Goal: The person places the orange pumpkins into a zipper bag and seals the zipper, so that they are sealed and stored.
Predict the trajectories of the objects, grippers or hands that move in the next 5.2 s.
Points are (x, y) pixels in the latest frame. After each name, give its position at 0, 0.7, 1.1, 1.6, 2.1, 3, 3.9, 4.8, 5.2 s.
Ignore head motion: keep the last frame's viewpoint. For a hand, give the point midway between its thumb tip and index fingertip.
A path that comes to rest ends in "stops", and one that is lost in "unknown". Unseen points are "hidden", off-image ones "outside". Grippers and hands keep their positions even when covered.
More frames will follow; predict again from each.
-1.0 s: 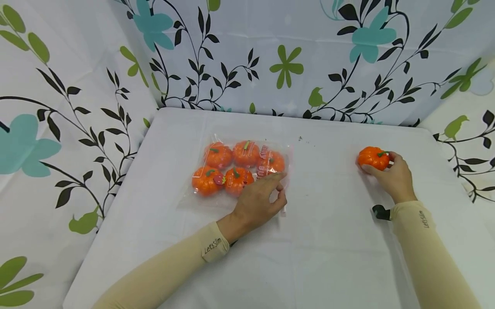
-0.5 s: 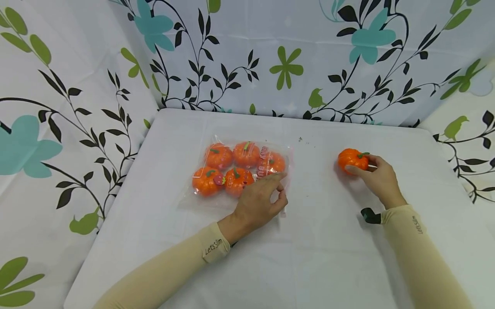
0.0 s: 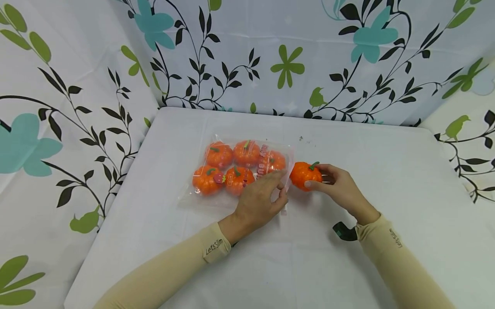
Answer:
small orange pumpkin: (305, 176) (286, 185) (278, 189) hidden hidden hidden hidden (267, 184) (267, 184)
left hand: (278, 191) (277, 193) (277, 194) (275, 194) (276, 193) (277, 191) (287, 179) (286, 216) (284, 216)
right hand: (306, 174) (280, 186) (277, 187) (273, 189) (279, 191) (277, 191) (304, 186) (291, 207) (289, 208)

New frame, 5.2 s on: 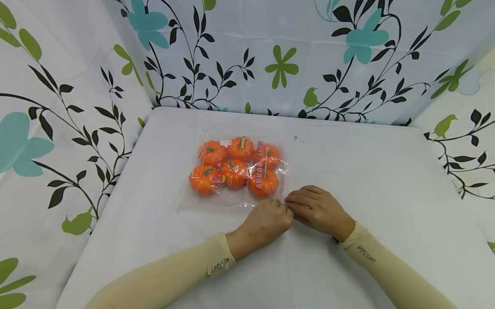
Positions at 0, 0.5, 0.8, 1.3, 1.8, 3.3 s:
left hand: (279, 214) (279, 211) (281, 209) (278, 204) (274, 202) (279, 206)
right hand: (284, 206) (280, 205) (281, 207) (278, 197) (276, 180) (284, 146)

